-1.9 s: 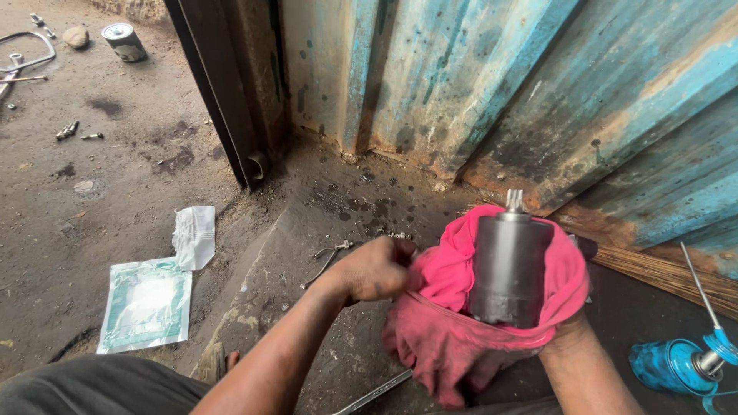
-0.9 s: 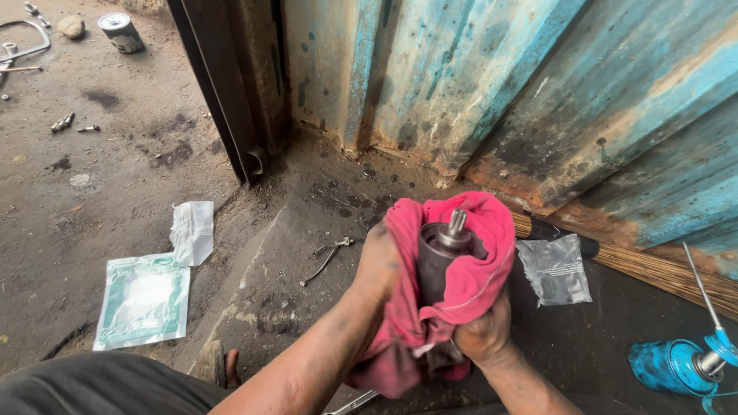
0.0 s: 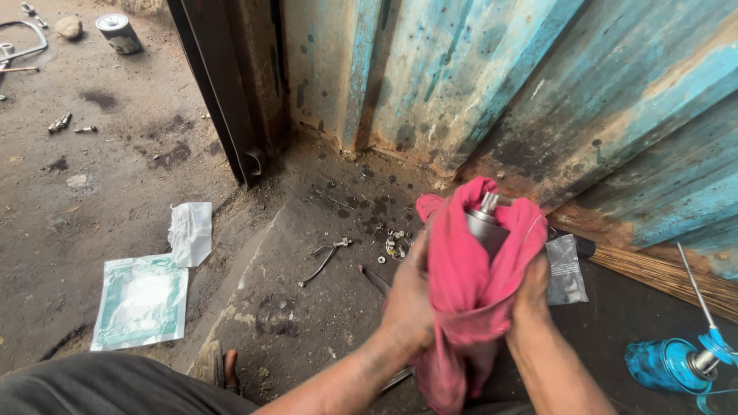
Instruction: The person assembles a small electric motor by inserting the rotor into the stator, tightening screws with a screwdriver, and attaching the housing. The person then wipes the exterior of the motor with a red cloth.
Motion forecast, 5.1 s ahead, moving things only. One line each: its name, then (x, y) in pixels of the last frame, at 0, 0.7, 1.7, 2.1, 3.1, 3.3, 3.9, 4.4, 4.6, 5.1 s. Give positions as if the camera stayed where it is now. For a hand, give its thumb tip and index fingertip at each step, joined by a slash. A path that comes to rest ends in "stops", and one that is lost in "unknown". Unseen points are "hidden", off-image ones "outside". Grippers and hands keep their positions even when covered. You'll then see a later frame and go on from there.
black cylindrical electric motor: (485, 236) (446, 212) (442, 238) (440, 236) (430, 225) (421, 227) (439, 229) (422, 234) (422, 239) (414, 212)
red cloth: (468, 288) (429, 281) (454, 294) (445, 296) (427, 285) (423, 286) (430, 280) (406, 280) (441, 287) (384, 263)
left hand: (472, 290)/(442, 225) (390, 224)/(411, 211) (419, 260)/(431, 232) (400, 250)/(412, 226) (395, 232)/(400, 221) (413, 240)/(406, 225) (407, 226)/(407, 210) (381, 221)/(397, 212) (410, 247)/(427, 235) (389, 217)/(410, 207)
right hand: (522, 224)/(490, 203) (475, 263)/(472, 217) (396, 293)/(456, 221) (427, 247)/(430, 215) (471, 257)/(445, 243) (479, 248)/(467, 225) (469, 250)/(458, 239) (453, 272)/(465, 227) (479, 237)/(484, 214) (389, 250)/(433, 193)

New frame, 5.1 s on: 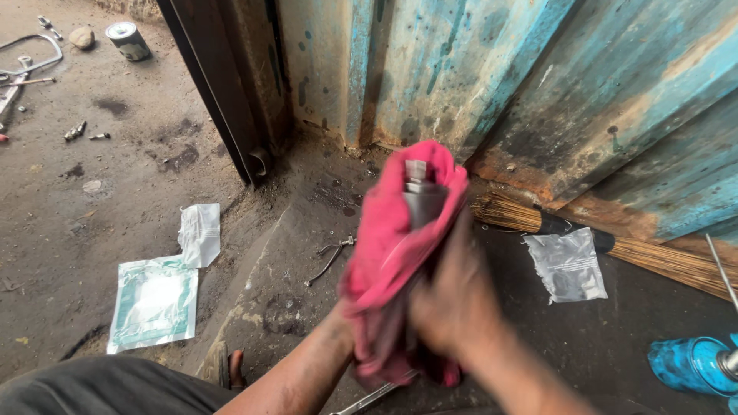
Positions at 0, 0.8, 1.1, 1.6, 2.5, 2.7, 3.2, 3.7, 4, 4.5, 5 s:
black cylindrical electric motor: (423, 211) (437, 184) (418, 187) (446, 196) (445, 212) (400, 213) (412, 220) (448, 223) (447, 229) stops
red cloth: (394, 263) (428, 279) (411, 265) (399, 257) (447, 277) (394, 276) (392, 282) (450, 282) (404, 276) (417, 289) (469, 288)
left hand: (398, 216)/(420, 205) (438, 246)/(431, 217) (422, 224)/(417, 201) (432, 221)/(430, 197) (436, 240)/(419, 205) (395, 209)/(392, 188) (391, 214)/(399, 199) (434, 241)/(452, 230) (407, 227)/(415, 206) (421, 242)/(429, 219) (418, 242)/(446, 242)
right hand: (398, 250)/(442, 192) (461, 231)/(457, 226) (456, 257)/(440, 237) (433, 265)/(444, 189) (484, 215)/(475, 196) (431, 254)/(431, 213) (423, 279)/(435, 219) (493, 215)/(476, 210) (422, 260)/(442, 217) (441, 262)/(448, 226) (500, 213)/(485, 209)

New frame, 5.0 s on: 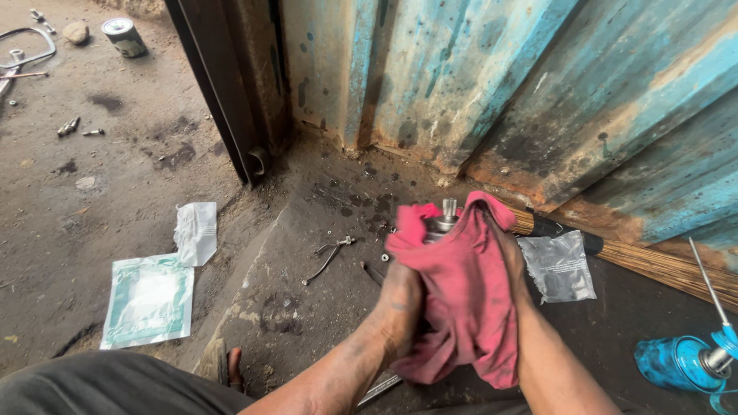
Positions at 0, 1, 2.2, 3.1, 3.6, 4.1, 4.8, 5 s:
black cylindrical electric motor: (441, 232) (436, 212) (383, 225) (393, 214) (399, 215) (404, 188) (406, 215) (402, 212)
red cloth: (459, 286) (411, 270) (366, 291) (363, 286) (386, 298) (393, 277) (405, 290) (413, 285)
left hand: (409, 240)/(437, 240) (436, 250)/(421, 217) (384, 221)/(386, 205) (402, 234)/(388, 196) (386, 219)/(389, 198) (375, 194)/(383, 178) (405, 216)/(404, 192) (405, 215)/(400, 190)
right hand: (489, 211)/(475, 208) (443, 245)/(433, 222) (388, 265)/(421, 217) (401, 322)/(431, 241) (534, 226)/(536, 197) (506, 227)/(505, 196) (470, 245)/(463, 238) (514, 210)/(498, 202)

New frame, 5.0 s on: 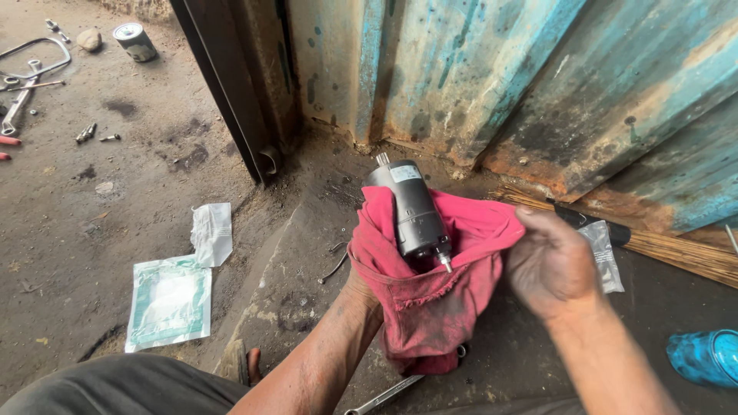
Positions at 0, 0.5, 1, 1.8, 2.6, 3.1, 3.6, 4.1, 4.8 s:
black cylindrical electric motor: (412, 210) (418, 223) (443, 232) (426, 229) (438, 215) (438, 216) (441, 222) (455, 226) (446, 226)
left hand: (415, 212)/(410, 187) (427, 234)/(426, 209) (432, 230)/(427, 197) (423, 246)/(424, 214) (389, 194)/(408, 183) (406, 205)/(421, 194) (411, 221)/(421, 211) (422, 233)/(429, 219) (405, 215)/(427, 215)
right hand: (527, 205)/(510, 197) (456, 234)/(456, 224) (442, 285)/(446, 204) (484, 248)/(448, 209) (507, 265)/(445, 194) (448, 262)/(461, 193) (439, 279)/(437, 205) (445, 279)/(435, 221) (486, 278)/(466, 221)

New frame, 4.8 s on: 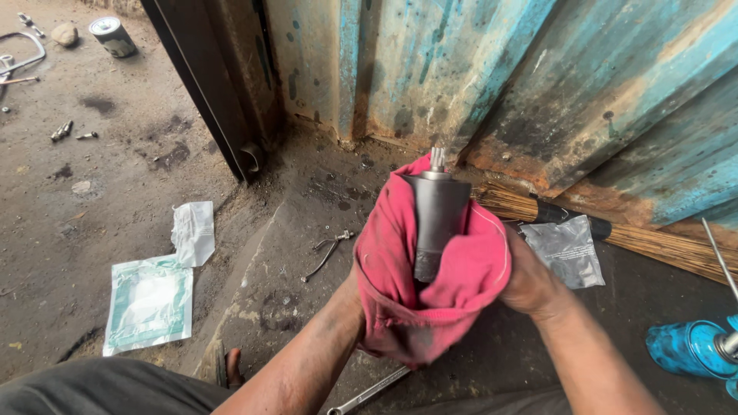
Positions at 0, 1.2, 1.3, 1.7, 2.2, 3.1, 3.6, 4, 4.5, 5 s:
black cylindrical electric motor: (436, 222) (421, 220) (430, 232) (420, 235) (452, 216) (456, 211) (408, 223) (416, 248) (429, 261) (433, 235)
red cloth: (423, 280) (414, 281) (427, 292) (414, 297) (419, 276) (425, 272) (393, 279) (404, 304) (428, 308) (421, 292)
left hand: (395, 212)/(417, 212) (408, 224)/(423, 217) (420, 242)/(434, 236) (408, 235)/(420, 226) (435, 238)/(448, 219) (416, 213)/(426, 213) (401, 206)/(403, 187) (425, 234)/(407, 198) (421, 234)/(410, 209) (415, 199)/(443, 206)
right hand: (475, 273)/(455, 216) (477, 224)/(441, 193) (503, 212)/(478, 193) (499, 215)/(466, 194) (478, 238)/(445, 235) (467, 247)/(462, 215) (426, 263)/(438, 220) (439, 263)/(469, 212) (468, 223)/(489, 190) (450, 257)/(476, 213)

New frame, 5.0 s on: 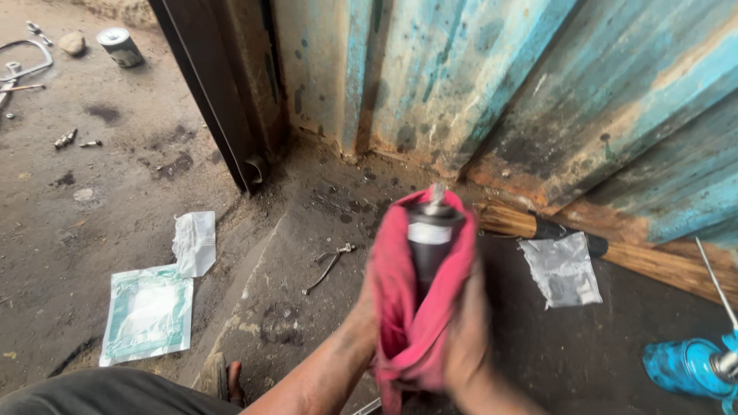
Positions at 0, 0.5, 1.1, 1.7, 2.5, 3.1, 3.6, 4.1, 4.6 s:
black cylindrical electric motor: (430, 244) (437, 249) (430, 251) (404, 216) (457, 244) (484, 212) (480, 212) (507, 207) (506, 207)
red cloth: (417, 300) (431, 302) (435, 300) (374, 280) (398, 272) (408, 265) (408, 269) (413, 247) (418, 263)
left hand: (414, 208)/(441, 216) (452, 268)/(418, 218) (439, 260)/(424, 221) (415, 243)/(407, 225) (424, 235)/(428, 228) (447, 252)/(440, 239) (431, 250)/(429, 239) (465, 270)/(455, 245) (460, 259)/(450, 218)
right hand: (447, 266)/(472, 224) (397, 258)/(466, 194) (451, 232)/(465, 188) (463, 237)/(475, 224) (485, 234)/(441, 223) (519, 198)/(479, 192) (506, 213)/(468, 196) (539, 199)/(490, 189) (531, 208)/(487, 189)

